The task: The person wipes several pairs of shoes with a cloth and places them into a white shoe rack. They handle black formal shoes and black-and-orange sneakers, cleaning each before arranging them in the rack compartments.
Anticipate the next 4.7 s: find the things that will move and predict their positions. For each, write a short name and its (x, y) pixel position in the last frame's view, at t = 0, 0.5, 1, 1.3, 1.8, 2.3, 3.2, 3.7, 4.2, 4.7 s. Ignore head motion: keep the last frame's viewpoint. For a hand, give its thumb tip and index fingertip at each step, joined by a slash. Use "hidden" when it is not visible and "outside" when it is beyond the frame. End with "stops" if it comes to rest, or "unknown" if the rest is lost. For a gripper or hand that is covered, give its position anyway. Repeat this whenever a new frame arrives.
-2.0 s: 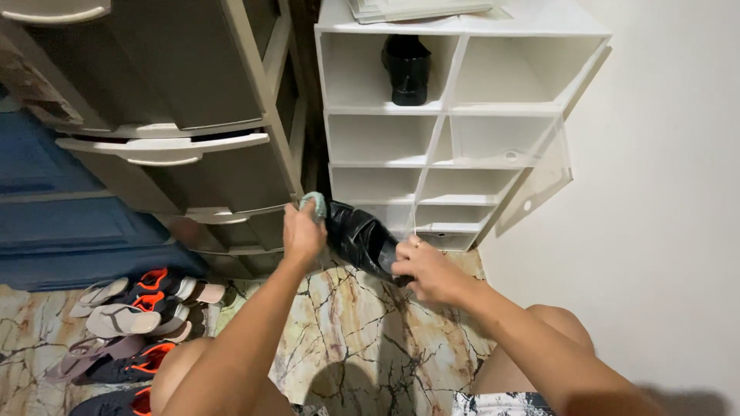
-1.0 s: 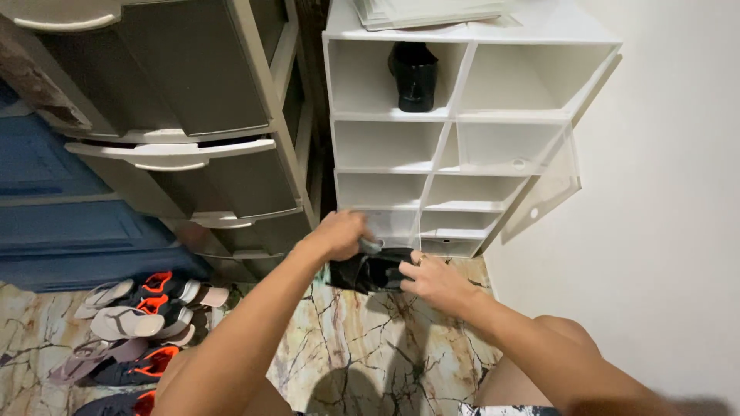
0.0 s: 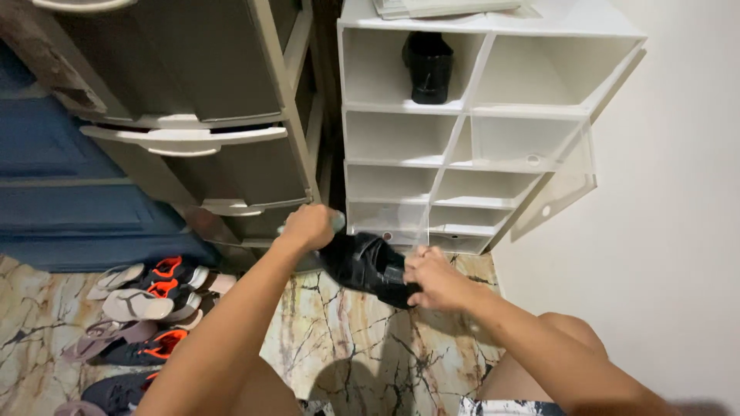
black leather dress shoe: (368, 266) (394, 251) (423, 259) (423, 217) (427, 246) (427, 219) (426, 227) (434, 254) (420, 258) (405, 195)
green cloth: (333, 220) (372, 228) (405, 215) (409, 220) (420, 206) (409, 238) (412, 262) (379, 298) (367, 336) (367, 336)
left hand: (322, 229)/(336, 219) (363, 240)/(375, 227) (394, 244)/(412, 216) (407, 259)/(412, 218) (416, 236)/(422, 198) (403, 273)/(408, 234) (398, 290)/(412, 260) (380, 325)/(385, 295) (387, 262)/(396, 266) (379, 243)/(384, 229)
right hand: (412, 302)/(408, 287) (394, 272)/(391, 259) (422, 228)/(405, 215) (456, 201)/(428, 197) (484, 188)/(428, 196) (504, 184)/(433, 191) (502, 181)/(439, 186) (434, 223)/(425, 222) (407, 274)/(414, 251) (403, 275)/(395, 246)

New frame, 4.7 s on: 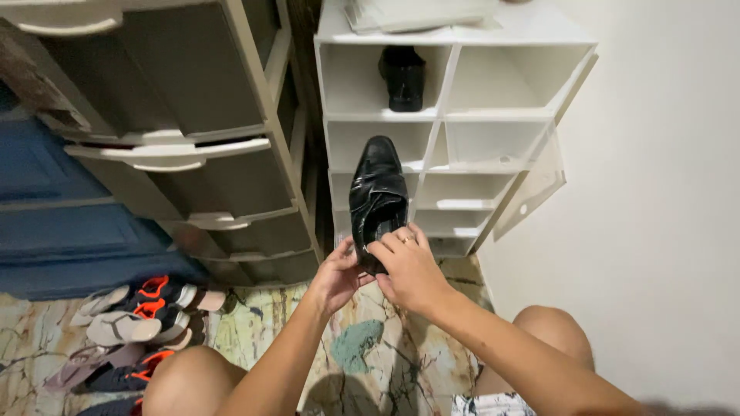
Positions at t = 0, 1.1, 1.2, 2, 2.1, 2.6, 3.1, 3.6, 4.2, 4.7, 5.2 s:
black leather dress shoe: (378, 201) (362, 98) (360, 96) (355, 94) (354, 95) (383, 103) stops
gray plastic drawer with white handle: (183, 179) (183, 179) (183, 179) (183, 179) (183, 179) (183, 179) (183, 179) (183, 179) (183, 179) (183, 179) (228, 218)
left hand: (359, 251)/(364, 237) (345, 126)/(344, 121) (352, 127)/(340, 117) (349, 143)/(339, 109) (349, 144)/(338, 109) (351, 169)/(343, 143) (343, 216)/(334, 193) (326, 241)/(313, 219) (290, 265)/(273, 246) (251, 262)/(218, 219) (251, 259)/(214, 204)
right hand: (382, 279)/(372, 251) (364, 127)/(381, 81) (363, 123)/(388, 90) (373, 141)/(384, 105) (373, 145)/(383, 108) (374, 164)/(381, 138) (371, 221)/(368, 208) (337, 235)/(336, 221) (299, 260)/(302, 245) (288, 263)/(281, 208) (285, 272)/(280, 209)

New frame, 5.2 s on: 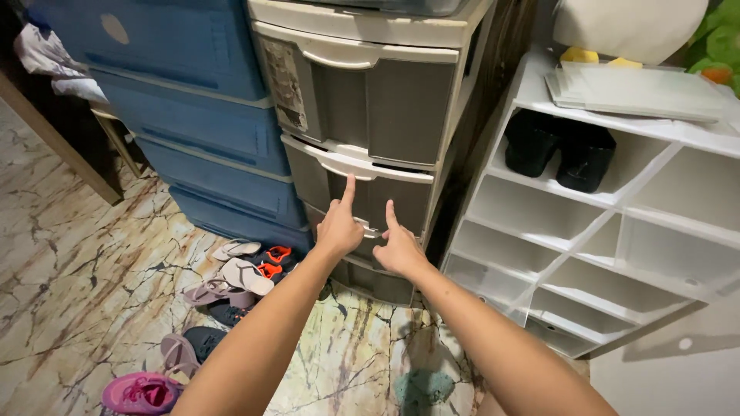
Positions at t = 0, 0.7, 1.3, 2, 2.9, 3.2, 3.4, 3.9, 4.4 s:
black-and-orange sneaker: (269, 273) (269, 273) (269, 273) (269, 273) (263, 262) (258, 261) (265, 257) (287, 252) (369, 295)
gray plastic drawer with white handle: (355, 187) (354, 188) (344, 173) stops
white flip-flop: (246, 276) (246, 276) (246, 276) (246, 276) (246, 276) (234, 264) stops
left hand: (355, 229)/(347, 174) (351, 224)/(337, 186) (304, 274)/(293, 247) (274, 279)/(256, 264) (286, 273)/(280, 272) (272, 277)/(269, 277) (271, 260)/(263, 254) (305, 268)/(305, 255) (367, 295)/(371, 280)
right hand: (375, 252)/(393, 199) (372, 256)/(384, 205) (347, 275)/(356, 230) (322, 279)/(330, 244) (335, 279)/(340, 259) (337, 277)/(342, 260) (334, 277)/(339, 259) (337, 277)/(341, 263) (370, 295)/(363, 264)

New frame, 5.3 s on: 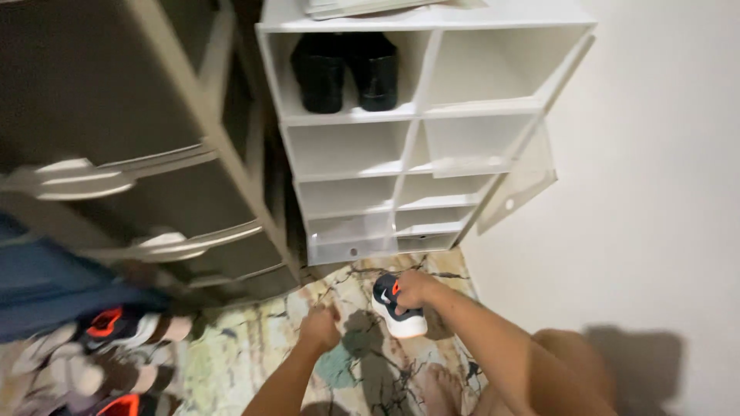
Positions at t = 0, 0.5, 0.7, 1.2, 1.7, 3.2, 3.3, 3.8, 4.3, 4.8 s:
green cloth: (345, 365) (345, 365) (351, 334) (371, 319) (379, 222) (366, 141) (363, 144) (349, 141) (390, 144) (365, 136)
black-and-orange sneaker: (397, 305) (407, 313) (400, 322) (406, 317) stops
left hand: (327, 332)/(336, 318) (351, 348)/(347, 333) (352, 349)/(343, 341) (352, 308)/(357, 301) (359, 196)/(358, 188) (354, 146)/(337, 128) (348, 148)/(339, 135) (376, 144)/(378, 133) (370, 149)/(382, 141) (360, 152)/(358, 145)
right hand: (401, 315)/(410, 297) (411, 328)/(418, 320) (405, 352)/(410, 346) (388, 338)/(388, 332) (385, 218)/(388, 207) (372, 176)/(371, 156) (373, 179)/(373, 161) (366, 188)/(362, 158) (385, 190)/(381, 159) (393, 204)/(389, 171)

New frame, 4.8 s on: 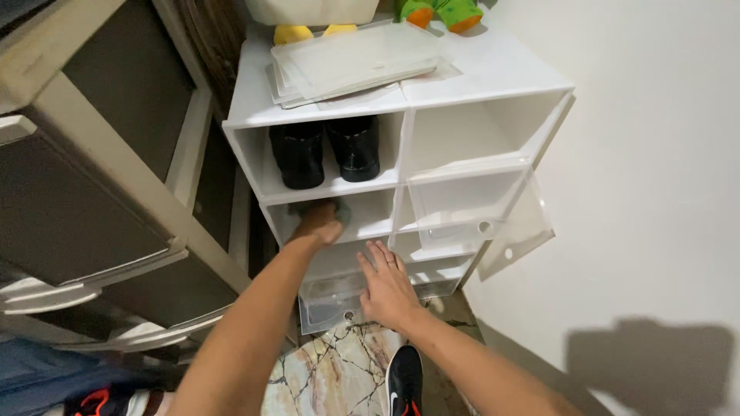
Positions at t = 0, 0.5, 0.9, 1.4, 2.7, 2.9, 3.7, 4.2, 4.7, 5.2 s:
green cloth: (336, 211) (347, 221) (291, 216) (377, 231) (316, 403) (309, 400) (360, 282) (375, 326) (374, 303) (384, 339)
black-and-orange sneaker: (405, 386) (405, 386) (405, 386) (405, 386) (403, 398) (398, 395) (396, 316) (387, 302) (390, 294) (413, 305)
left hand: (334, 225)/(334, 214) (341, 212)/(335, 214) (331, 223)/(326, 223) (374, 250)/(382, 227) (324, 396)/(320, 389) (316, 394)/(312, 381) (352, 308)/(365, 280) (363, 353)/(377, 326) (359, 326)/(375, 303) (370, 358)/(387, 342)
right hand: (367, 293)/(362, 254) (374, 292)/(372, 254) (379, 292)/(377, 255) (381, 291)/(383, 256) outside (388, 410)/(399, 415) (403, 333)/(419, 326) (396, 313)/(408, 301) (396, 303)/(409, 294) (425, 292)/(425, 289)

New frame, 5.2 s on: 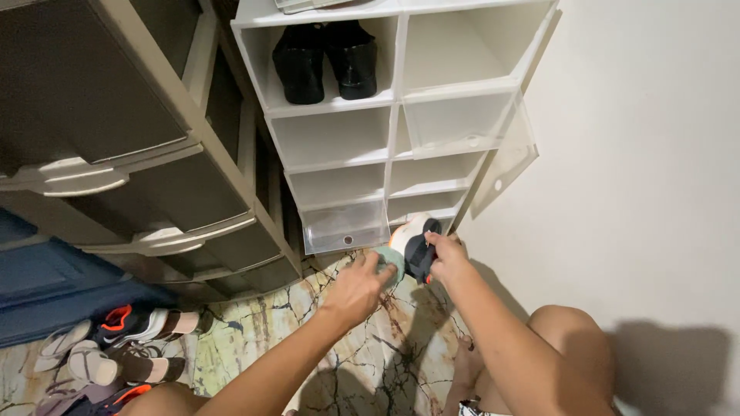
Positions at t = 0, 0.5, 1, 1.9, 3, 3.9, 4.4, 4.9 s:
green cloth: (390, 265) (380, 212) (391, 243) (400, 290) (394, 285) (341, 335) (299, 386) (299, 386)
black-and-orange sneaker: (415, 247) (417, 247) (413, 273) (426, 253) (426, 252) (421, 267) (385, 266) (325, 223)
left hand: (376, 281)/(393, 268) (378, 239)/(384, 209) (377, 262)/(395, 242) (381, 295)/(400, 285) (373, 296)/(399, 283) (339, 343)/(347, 319) (332, 314)/(335, 296) (319, 276)/(322, 253)
right hand: (428, 231)/(427, 229) (400, 238)/(414, 199) (424, 219)/(424, 208) (449, 210)/(451, 203) (449, 202)/(451, 197) (421, 223)/(426, 218) (365, 307)/(359, 297) (341, 292)/(315, 279)

